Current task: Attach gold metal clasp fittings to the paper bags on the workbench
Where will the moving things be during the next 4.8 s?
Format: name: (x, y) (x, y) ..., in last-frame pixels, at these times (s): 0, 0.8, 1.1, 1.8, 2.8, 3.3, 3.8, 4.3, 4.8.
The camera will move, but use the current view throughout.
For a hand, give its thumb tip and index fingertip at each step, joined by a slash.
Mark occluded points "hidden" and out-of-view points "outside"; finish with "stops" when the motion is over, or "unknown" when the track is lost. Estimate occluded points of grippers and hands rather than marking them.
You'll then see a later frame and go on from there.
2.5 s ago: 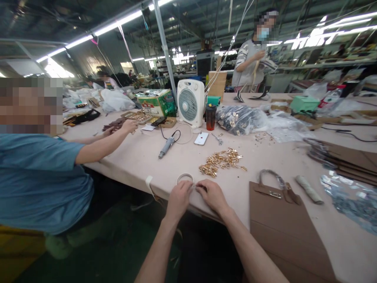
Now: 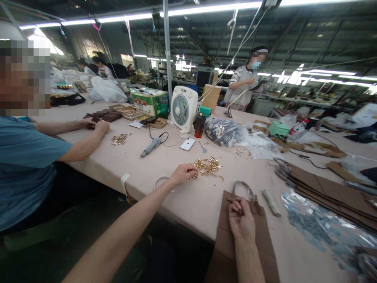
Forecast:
gold metal clasp: hidden (196, 168) (209, 163) (235, 201) (233, 201) (238, 203) (238, 203) (240, 206) (237, 205)
left hand: (195, 173)/(198, 173) (200, 168)/(198, 167) (209, 166)/(208, 164) (236, 204)/(233, 199) (237, 205)/(234, 200) (237, 205)/(236, 198) (239, 207)/(236, 198) (239, 210)/(235, 195) (237, 207)/(236, 200)
right hand: (242, 199)/(243, 203) (240, 199)/(241, 201) (241, 198)/(242, 199) (244, 203)/(241, 198) (239, 203)/(240, 200) (244, 207)/(243, 203) (242, 209)/(240, 204) (244, 206)/(239, 207) (240, 209)/(235, 204)

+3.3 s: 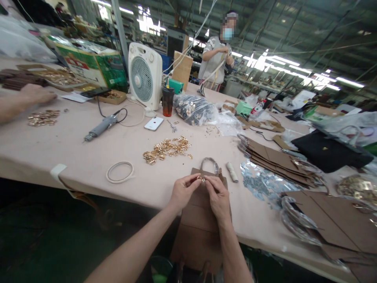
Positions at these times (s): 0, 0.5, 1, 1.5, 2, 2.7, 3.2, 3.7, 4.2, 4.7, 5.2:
brown bag panel with handle: (200, 222) (200, 222) (200, 222) (200, 222) (200, 222) (200, 222) (200, 222) (200, 222) (200, 222) (200, 222) (218, 231)
gold metal clasp: (202, 179) (203, 179) (204, 181) (201, 181) (200, 181) (203, 183) (203, 185) (205, 188) (211, 187) (227, 185) (227, 186)
left hand: (202, 181)/(201, 175) (203, 183)/(201, 175) (203, 186)/(200, 172) (200, 183)/(201, 177) (200, 184)/(201, 177) (202, 186)/(204, 181) (203, 187)/(203, 182) (205, 190)/(207, 186) (208, 195)/(211, 185) (209, 186)/(204, 185) (205, 172)/(202, 173)
right hand: (207, 183)/(206, 179) (205, 185)/(204, 180) (207, 182)/(204, 182) (204, 185)/(200, 181) (204, 189)/(201, 182) (207, 187)/(205, 188) (210, 188)/(207, 185) (211, 187)/(208, 189) (212, 191)/(210, 184) (226, 187)/(226, 184) (228, 187)/(227, 183)

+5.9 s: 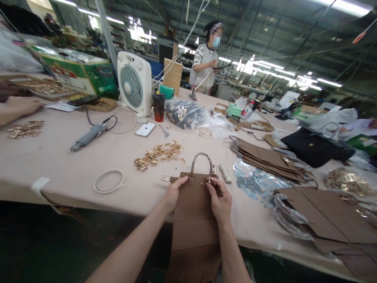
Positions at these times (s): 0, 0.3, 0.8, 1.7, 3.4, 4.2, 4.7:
brown bag panel with handle: (196, 226) (195, 224) (196, 225) (195, 224) (195, 226) (191, 222) (189, 220)
gold metal clasp: (209, 181) (206, 182) (205, 182) (202, 183) (202, 184) (191, 186) (191, 186)
right hand: (210, 185)/(210, 180) (208, 186)/(208, 181) (209, 187)/(206, 180) (205, 187)/(200, 180) (205, 192)/(205, 177) (210, 184)/(213, 176) (183, 158)/(181, 158)

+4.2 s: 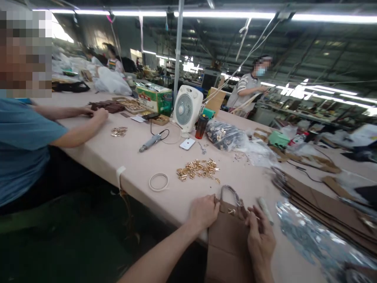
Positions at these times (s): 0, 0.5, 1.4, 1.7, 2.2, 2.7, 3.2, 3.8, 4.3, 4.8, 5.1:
brown bag panel with handle: (228, 248) (225, 246) (225, 263) (224, 258) (228, 258) (229, 258) (229, 259) (225, 247) (221, 239) (218, 233) (218, 232)
small gold metal fitting: hidden (220, 179) (239, 210) (233, 211) (227, 205) (227, 204) (222, 202) hidden hidden hidden hidden
left hand: (219, 204)/(216, 203) (219, 201)/(215, 204) (219, 197)/(221, 195) (218, 195)/(220, 192) (219, 198)/(220, 194) (220, 199)/(220, 195) (220, 200)/(221, 196) (215, 198)/(218, 196) (215, 199)/(214, 202) stops
right hand: (251, 214)/(254, 207) (221, 178)/(219, 178) (239, 209)/(239, 210) (231, 215)/(234, 209) (230, 210)/(229, 204) (227, 207)/(228, 203) (224, 206)/(224, 201) (232, 209)/(233, 203) (230, 180)/(227, 177) (216, 175)/(212, 172) (209, 178)/(210, 172)

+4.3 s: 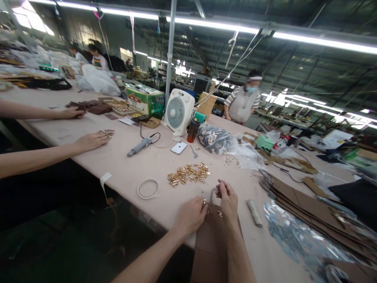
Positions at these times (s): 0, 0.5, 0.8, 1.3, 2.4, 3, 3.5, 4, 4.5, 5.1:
brown bag panel with handle: (213, 248) (210, 241) (210, 241) (210, 237) (222, 271) (222, 273) (219, 270) stops
small gold metal fitting: hidden hidden hidden hidden (238, 223) (241, 228) (231, 226) (242, 217) (240, 219) (239, 219)
left hand: (206, 205)/(206, 208) (205, 204)/(205, 208) (205, 205)/(204, 209) (205, 204)/(205, 208) (207, 202)/(207, 196) unknown
right hand: (222, 185)/(219, 181) (208, 179)/(204, 176) (200, 183)/(201, 177) unknown

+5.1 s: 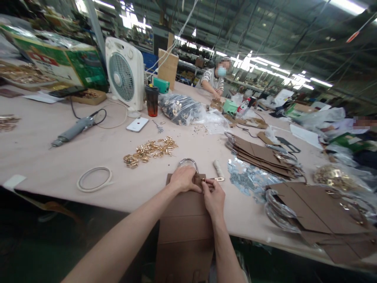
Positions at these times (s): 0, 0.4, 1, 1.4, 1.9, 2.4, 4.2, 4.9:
brown bag panel with handle: (187, 226) (185, 227) (185, 227) (185, 227) (184, 227) (185, 226) (207, 239) (189, 233)
left hand: (202, 191)/(193, 177) (202, 191)/(194, 178) (201, 179)/(194, 177) (200, 179)/(195, 176) (199, 179)/(196, 177) (200, 174)/(196, 179) unknown
right hand: (204, 182)/(205, 181) (203, 182)/(204, 181) (202, 183)/(203, 181) (203, 183)/(203, 181) (203, 183)/(203, 181) (203, 182)/(203, 181) (228, 180)/(208, 187) (215, 189)/(213, 179)

